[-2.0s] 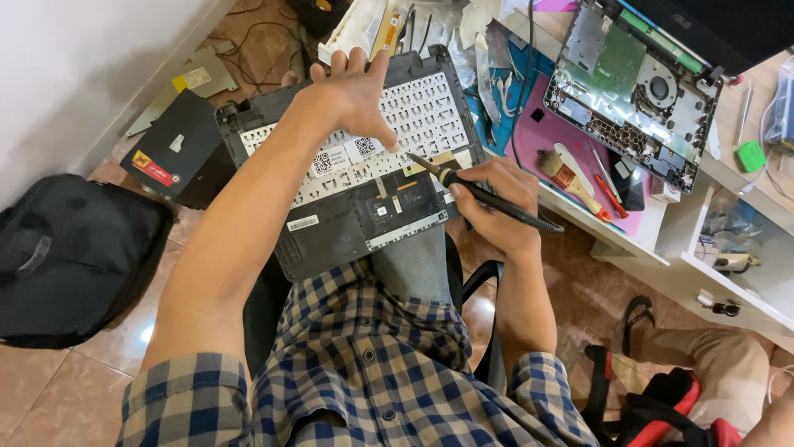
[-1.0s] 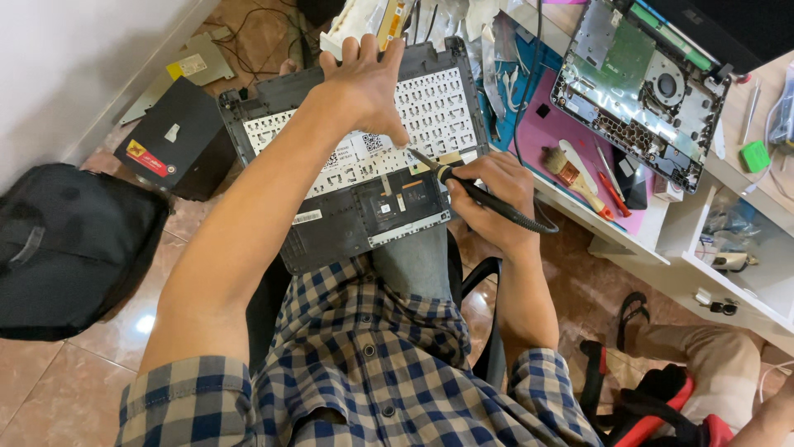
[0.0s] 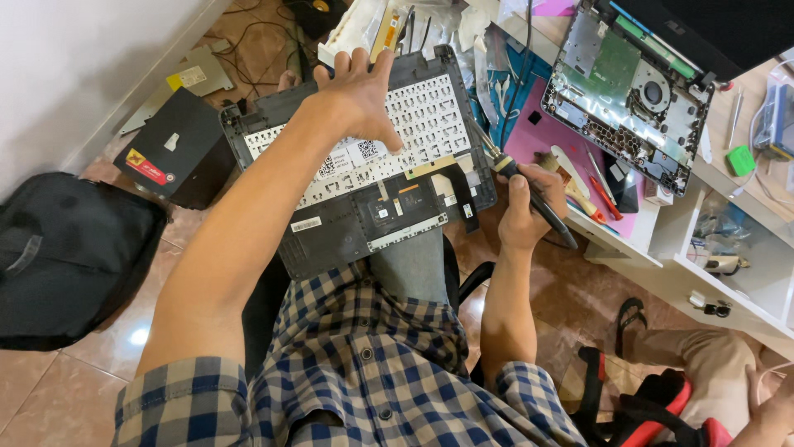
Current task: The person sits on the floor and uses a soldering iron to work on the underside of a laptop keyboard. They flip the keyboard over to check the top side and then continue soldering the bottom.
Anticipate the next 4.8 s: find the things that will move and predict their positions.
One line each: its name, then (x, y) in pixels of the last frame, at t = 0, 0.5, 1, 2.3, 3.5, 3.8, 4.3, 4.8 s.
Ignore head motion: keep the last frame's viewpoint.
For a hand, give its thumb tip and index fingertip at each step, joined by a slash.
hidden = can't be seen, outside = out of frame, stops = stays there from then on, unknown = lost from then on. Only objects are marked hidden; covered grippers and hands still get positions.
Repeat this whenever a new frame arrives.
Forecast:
laptop top case with keyboard: (360, 164) (361, 163) (362, 163) (370, 164) (383, 152) stops
black-handled soldering iron: (519, 181) (516, 179) (510, 177) (499, 173) (500, 195) (476, 201) (465, 191) (464, 191)
left hand: (399, 156)/(391, 57) (399, 156)/(391, 57) (396, 156)/(386, 58) (378, 158)/(369, 57) (398, 152)/(400, 40) stops
right hand: (521, 176)/(522, 170) (517, 174)/(515, 169) (512, 175)/(509, 169) (506, 170)/(502, 165) (486, 189)/(490, 182) (456, 196)/(464, 189) (445, 186)/(453, 182) (444, 183)/(452, 182)

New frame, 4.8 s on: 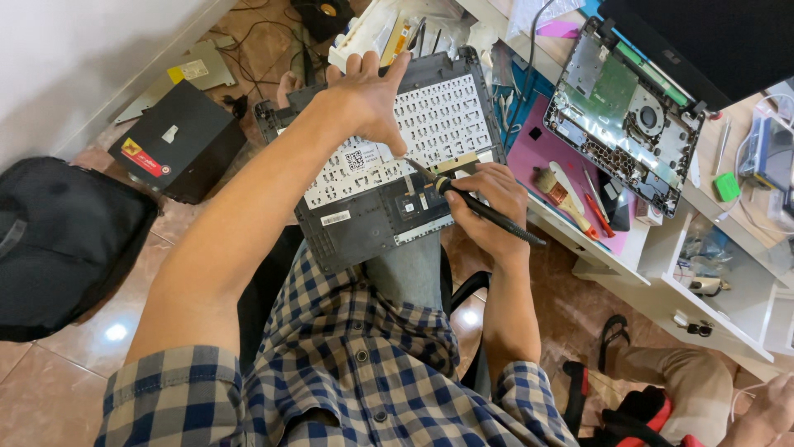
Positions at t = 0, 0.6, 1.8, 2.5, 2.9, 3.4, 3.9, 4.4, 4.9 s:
laptop top case with keyboard: (385, 159) (386, 155) (411, 146) (413, 150) (412, 150) (410, 150) (403, 152) (407, 150) (418, 139)
black-handled soldering iron: (466, 199) (517, 173) (541, 174) (466, 205) (459, 201) (456, 199) (531, 182) (536, 174) (554, 160)
left hand: (402, 160)/(408, 52) (396, 160)/(384, 50) (397, 155)/(383, 63) (399, 160)/(388, 68) (396, 161)/(387, 68) (395, 160)/(381, 73) (394, 161)/(376, 71) (395, 162)/(377, 65) (397, 160)/(386, 40)
right hand: (447, 190)/(455, 190) (523, 172)/(516, 166) (544, 174)/(544, 167) (448, 202)/(455, 200) (442, 195)/(449, 194) (440, 190)/(444, 191) (533, 175)/(532, 170) (543, 168)/(537, 162) (561, 153)/(554, 150)

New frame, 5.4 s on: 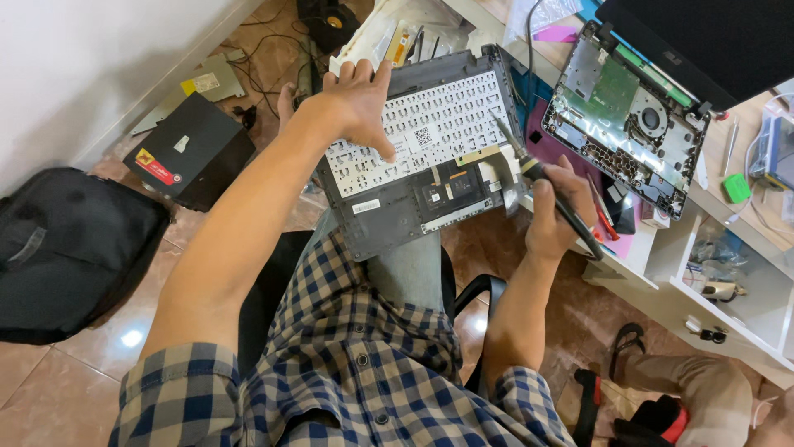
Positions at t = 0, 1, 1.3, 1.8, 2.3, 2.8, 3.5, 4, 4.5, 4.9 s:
laptop top case with keyboard: (418, 151) (420, 153) (419, 152) (419, 151) (412, 150) (411, 159) (411, 165) (415, 168) stops
black-handled soldering iron: (542, 181) (457, 206) (454, 203) (451, 201) (551, 172) (543, 174) (538, 193) (528, 231) (440, 252) (438, 249)
left hand: (394, 164)/(388, 60) (395, 167)/(388, 66) (395, 167)/(387, 67) (392, 166)/(386, 69) (386, 170)/(376, 72) (386, 171)/(365, 70) (359, 196)/(343, 169) (369, 197)/(349, 171) (368, 200)/(350, 176) (371, 202)/(357, 182)
right hand: (544, 181)/(547, 173) (440, 201)/(446, 199) (436, 198)/(442, 196) (435, 190)/(439, 194) (553, 167)/(553, 162) (549, 167)/(542, 164) (546, 185)/(540, 176) (525, 235)/(529, 224) (422, 248)/(427, 237) (418, 243)/(426, 234)

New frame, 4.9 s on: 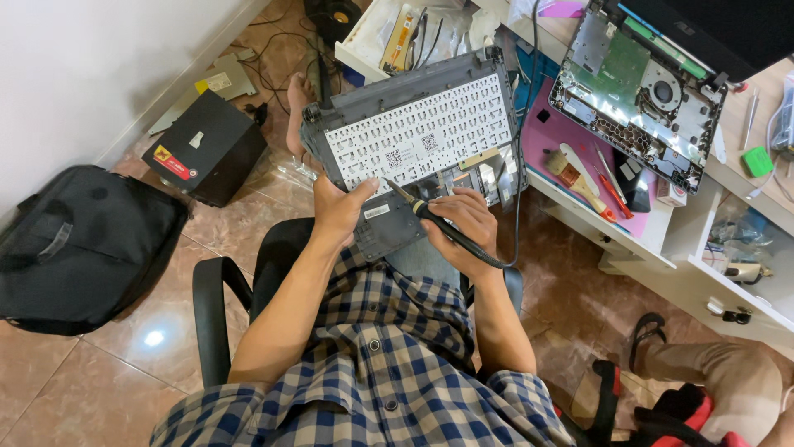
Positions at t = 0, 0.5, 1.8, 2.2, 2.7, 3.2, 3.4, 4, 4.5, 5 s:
laptop top case with keyboard: (418, 154) (422, 154) (422, 161) (424, 164) (428, 164) (430, 168) (431, 169) (406, 175) (387, 192) (322, 210)
black-handled soldering iron: (440, 223) (440, 222) (429, 218) (463, 204) (435, 233) (429, 235) (451, 225) (520, 236) (585, 242) (614, 255)
left hand: (376, 184)/(362, 165) (380, 182)/(366, 163) (369, 174)/(352, 151) (361, 175)/(351, 150) (361, 188)/(349, 164) (363, 187)/(350, 164) (360, 186)/(349, 175) (333, 187)/(332, 184) (311, 139)/(301, 149) (224, 123)/(246, 140)
right hand: (421, 218)/(429, 210) (420, 216)/(427, 209) (409, 211)/(415, 203) (459, 201)/(457, 194) (419, 227)/(422, 220) (413, 228)/(417, 220) (442, 222)/(447, 212) (516, 232)/(522, 224) (599, 250)/(595, 238) (628, 261)/(622, 252)

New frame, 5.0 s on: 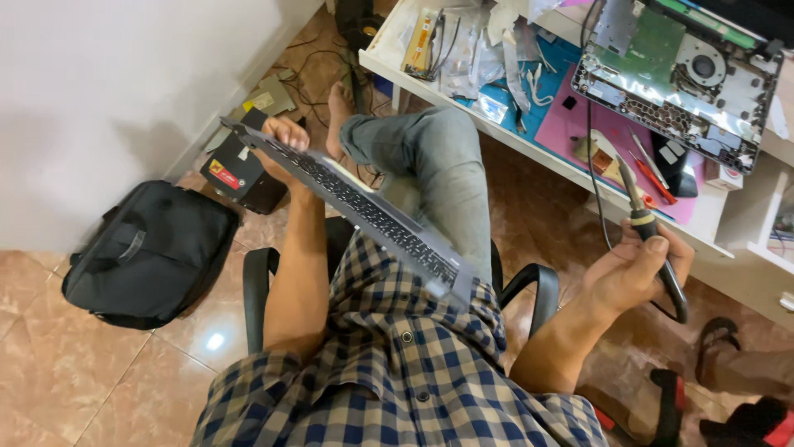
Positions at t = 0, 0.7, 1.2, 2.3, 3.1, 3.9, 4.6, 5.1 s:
laptop top case with keyboard: (354, 205) (342, 207) (349, 193) hidden hidden (366, 146) (395, 189) (418, 161)
black-handled soldering iron: (649, 236) (667, 239) (662, 236) (659, 235) (657, 236) (642, 239) (644, 245) (655, 249)
left hand: (266, 128)/(285, 143) (211, 101)/(235, 114) (197, 133)/(219, 142) unknown
right hand: (663, 241)/(658, 233) (680, 246)/(676, 240) (675, 240)/(671, 237) (671, 239)/(664, 233) (671, 239)/(661, 236) (654, 244)/(653, 235) (662, 253)/(660, 240) (672, 253)/(671, 241)

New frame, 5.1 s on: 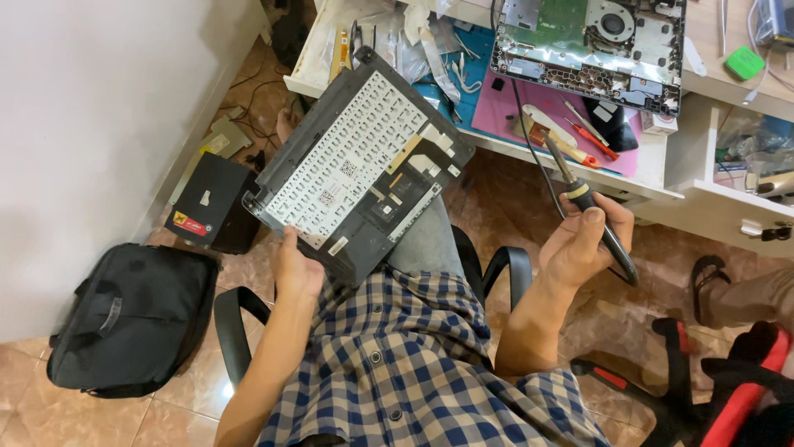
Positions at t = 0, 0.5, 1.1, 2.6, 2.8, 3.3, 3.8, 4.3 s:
laptop top case with keyboard: (360, 171) (378, 189) (390, 201) (386, 231) (378, 240) stops
black-handled soldering iron: (588, 207) (547, 208) (536, 207) (480, 248) (454, 268) (414, 285) (383, 287) (379, 288)
left hand: (287, 225)/(283, 231) (315, 265)/(306, 266) (349, 266)/(340, 262) (322, 240)/(319, 226) (329, 249)/(316, 229) (334, 252)/(326, 236) (332, 253)/(320, 235) (331, 251)/(318, 230)
right hand: (602, 209)/(601, 197) (558, 208)/(556, 197) (544, 206)/(543, 193) (479, 257)/(484, 239) (444, 277)/(449, 259) (402, 291)/(406, 279) (367, 291)/(368, 279) (363, 290)/(364, 279)

